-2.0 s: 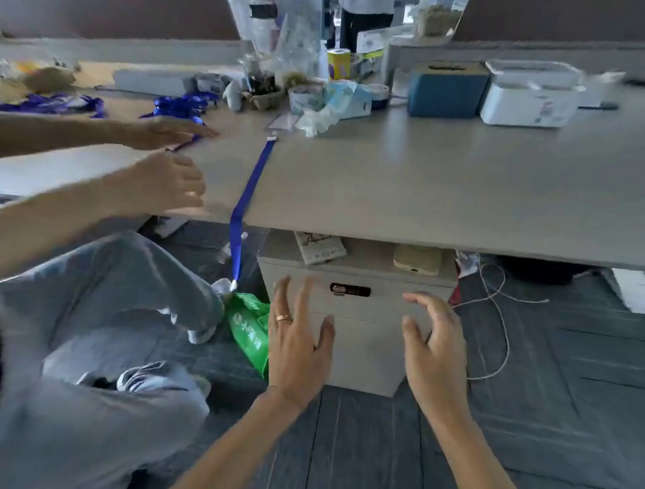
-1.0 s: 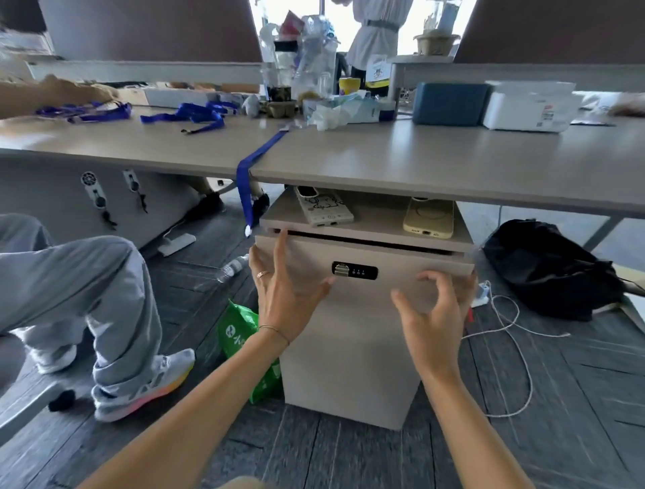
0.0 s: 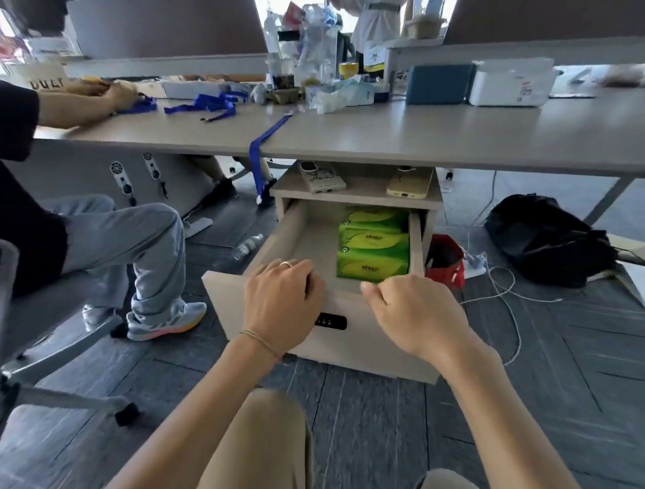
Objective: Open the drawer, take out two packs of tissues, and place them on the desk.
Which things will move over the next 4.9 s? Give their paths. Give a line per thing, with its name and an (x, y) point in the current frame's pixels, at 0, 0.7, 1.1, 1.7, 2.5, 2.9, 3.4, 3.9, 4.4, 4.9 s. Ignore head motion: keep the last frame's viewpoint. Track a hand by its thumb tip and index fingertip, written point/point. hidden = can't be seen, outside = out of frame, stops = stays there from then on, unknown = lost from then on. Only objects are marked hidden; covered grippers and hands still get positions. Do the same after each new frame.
beige drawer with combination lock: (338, 302) (339, 343) stops
green tissue pack: (375, 219) (375, 219) (368, 237) (365, 255) (366, 229) (376, 228) (399, 202) (428, 93) (448, 51) (436, 115)
green tissue pack: (373, 253) (375, 271) (337, 283) (321, 286) (321, 295) (324, 272) (327, 217) (333, 78) (363, 61) (365, 116)
left hand: (308, 274)/(301, 295) (372, 286)/(383, 251) (333, 309)/(349, 269) (313, 309)/(332, 270) (317, 318)/(347, 259) (323, 293)/(335, 235) (333, 237)/(315, 183) (354, 45)/(306, 30) (380, 33)/(341, 2) (390, 87)/(356, 62)
right hand: (365, 277)/(395, 321) (395, 249)/(391, 253) (365, 241)/(360, 225) (361, 269)/(353, 238) (361, 249)/(365, 205) (366, 245)/(377, 203) (388, 191)/(405, 139) (409, 19)/outside outside (452, 45)/(452, 19)

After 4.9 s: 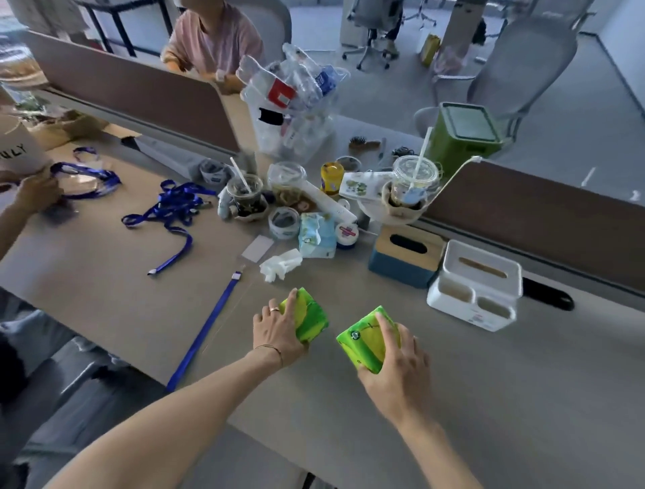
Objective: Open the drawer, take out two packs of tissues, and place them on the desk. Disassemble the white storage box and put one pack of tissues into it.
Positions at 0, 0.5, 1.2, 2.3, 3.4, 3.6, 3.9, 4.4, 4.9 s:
green tissue pack: (369, 340) (356, 320) (352, 327) (347, 325) stops
green tissue pack: (303, 316) (300, 324) (283, 324) stops
white storage box base: (472, 305) (472, 305) (472, 305) (475, 299) (529, 377) (532, 378) (533, 371) stops
white slotted storage box lid: (479, 275) (479, 275) (479, 275) (481, 270) (529, 350) (528, 350) (527, 353) (523, 353) (519, 354)
left hand: (313, 342)/(293, 286) (314, 342)/(290, 289) (326, 339)/(314, 290) (454, 302)/(474, 262) (496, 383)/(512, 375) (516, 387)/(515, 381) (491, 378)/(513, 385) (488, 383)/(507, 385) (502, 388)/(499, 384)
right hand: (360, 369)/(382, 315) (346, 340)/(360, 299) (360, 337)/(377, 296) (482, 317)/(482, 277) (554, 422)/(541, 404) (556, 411)/(539, 407) (558, 431)/(542, 418) (549, 441)/(541, 417) (534, 419)/(535, 412)

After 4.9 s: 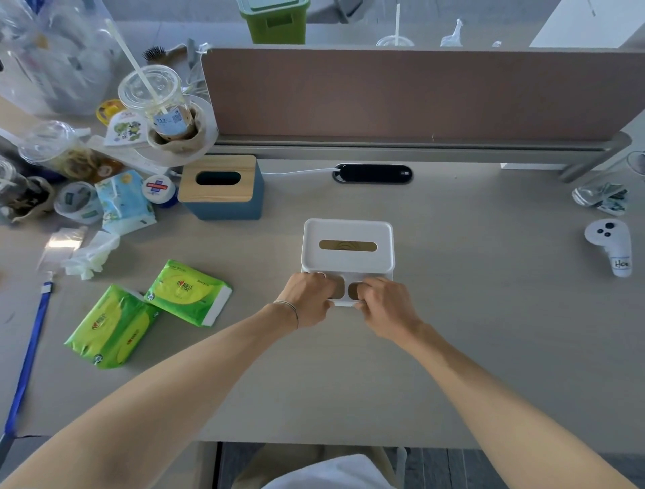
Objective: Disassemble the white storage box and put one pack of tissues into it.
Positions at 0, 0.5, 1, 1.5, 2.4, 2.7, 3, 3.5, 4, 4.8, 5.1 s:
green tissue pack: (188, 292) (188, 292) (188, 292) (188, 292) (188, 292) (188, 292) (188, 292) (188, 292) (201, 291) (319, 253) (355, 244)
white slotted storage box lid: (348, 254) (348, 253) (396, 240) (459, 248) (462, 260) stops
left hand: (331, 295)/(327, 293) (322, 295)/(323, 294) (374, 269)/(380, 265) (455, 266)/(459, 260) (459, 291)/(458, 288) (439, 288)/(440, 265) (362, 292)/(358, 264) (203, 308)/(212, 270) (180, 315)/(201, 264) (308, 283)/(310, 221) (348, 269)/(351, 211)
right hand: (365, 309)/(364, 303) (369, 304)/(367, 305) (427, 278)/(422, 278) (491, 279)/(492, 277) (498, 298)/(485, 294) (465, 288)/(461, 268) (400, 285)/(392, 258) (276, 287)/(265, 266) (270, 290)/(259, 268) (333, 286)/(331, 245) (370, 274)/(367, 235)

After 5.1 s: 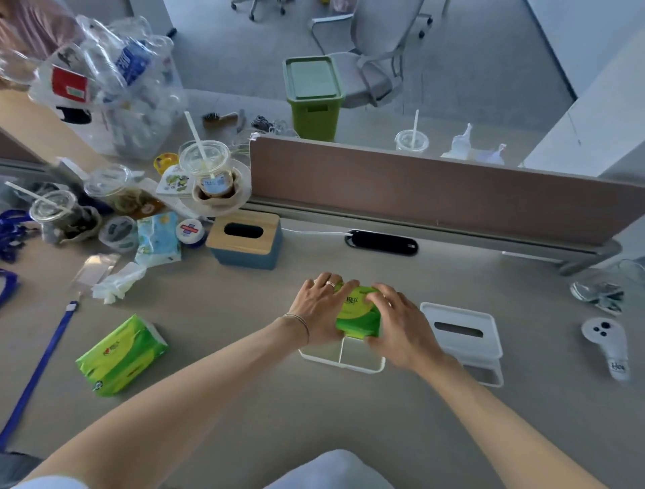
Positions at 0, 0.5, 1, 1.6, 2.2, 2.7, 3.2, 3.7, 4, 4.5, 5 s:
white slotted storage box lid: (462, 340) (462, 340) (462, 340) (457, 340) (456, 341) (378, 319) (346, 320) stops
left hand: (347, 333)/(356, 280) (343, 332)/(354, 282) (399, 333)/(400, 295) (441, 346)/(449, 333) (440, 342)/(460, 327) (351, 333)/(373, 312) (314, 342)/(333, 319) (319, 336)/(338, 316) (334, 325)/(343, 305) (335, 315)/(337, 286) (336, 314)/(339, 286)
right hand: (367, 341)/(368, 303) (365, 338)/(362, 300) (433, 338)/(434, 309) (499, 367)/(492, 338) (490, 372)/(482, 341) (405, 349)/(400, 322) (373, 350)/(364, 325) (378, 348)/(369, 323) (370, 335)/(370, 317) (360, 320)/(373, 294) (361, 320)/(372, 293)

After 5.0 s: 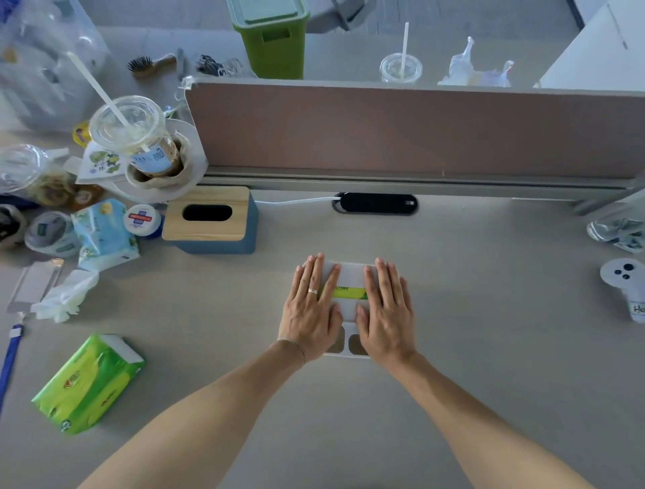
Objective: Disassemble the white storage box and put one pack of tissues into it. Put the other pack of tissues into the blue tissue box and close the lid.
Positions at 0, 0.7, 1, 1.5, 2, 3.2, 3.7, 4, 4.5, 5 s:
green tissue pack: (349, 292) (361, 286) (435, 272) (557, 246) (567, 229) (567, 218) stops
white storage box base: (348, 328) (359, 320) (421, 307) (522, 283) (532, 266) (546, 246) stops
white slotted storage box lid: (348, 305) (359, 293) (419, 280) (526, 259) (541, 243) (560, 228) stops
blue tissue box base: (215, 240) (215, 240) (215, 240) (215, 240) (215, 240) (215, 240) (215, 240) (215, 240) (228, 244) (255, 295)
wooden slotted tissue box lid: (207, 213) (207, 213) (207, 213) (207, 213) (207, 213) (207, 213) (207, 213) (207, 213) (207, 214) (232, 268)
left hand: (334, 301)/(333, 267) (348, 309)/(327, 266) (418, 296)/(395, 250) (553, 270)/(527, 223) (567, 251)/(548, 207) (464, 267)/(454, 226) (278, 270)/(263, 226) (207, 257)/(194, 216) (203, 249)/(190, 215) (217, 314)/(216, 274)
right hand: (362, 303)/(373, 269) (374, 310)/(412, 272) (445, 296)/(483, 252) (556, 275)/(591, 234) (572, 253)/(606, 215) (498, 282)/(509, 238) (332, 290)/(332, 241) (267, 266)/(260, 220) (231, 255)/(227, 215) (259, 306)/(253, 269)

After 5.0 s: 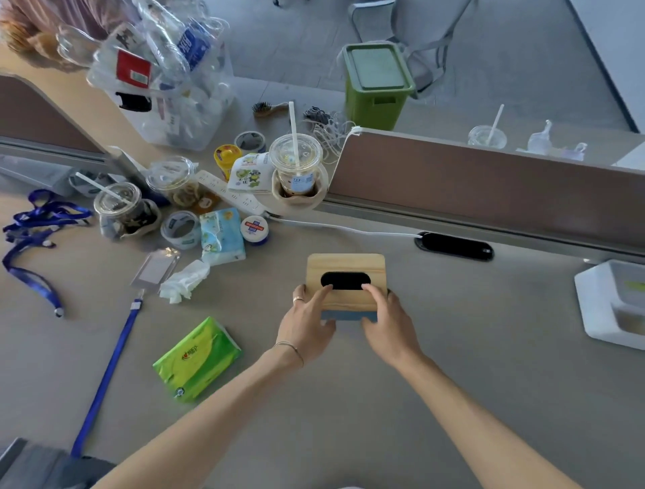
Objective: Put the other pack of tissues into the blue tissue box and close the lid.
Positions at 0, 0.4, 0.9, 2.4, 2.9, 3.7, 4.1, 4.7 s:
blue tissue box base: (347, 312) (356, 366) (354, 362) (360, 334) stops
wooden slotted tissue box lid: (346, 281) (356, 336) (356, 333) (427, 348) (490, 370) stops
left hand: (329, 320)/(330, 284) (333, 379)/(339, 336) (332, 370)/(327, 291) (414, 385)/(417, 330) (474, 400)/(477, 358) (478, 366)/(480, 330) (416, 341)/(410, 296) (258, 357)/(236, 315)
right hand: (366, 319)/(363, 286) (379, 381)/(374, 344) (357, 371)/(348, 334) (429, 388)/(430, 347) (498, 409)/(497, 370) (495, 380)/(496, 347) (433, 345)/(440, 306) (287, 351)/(281, 313)

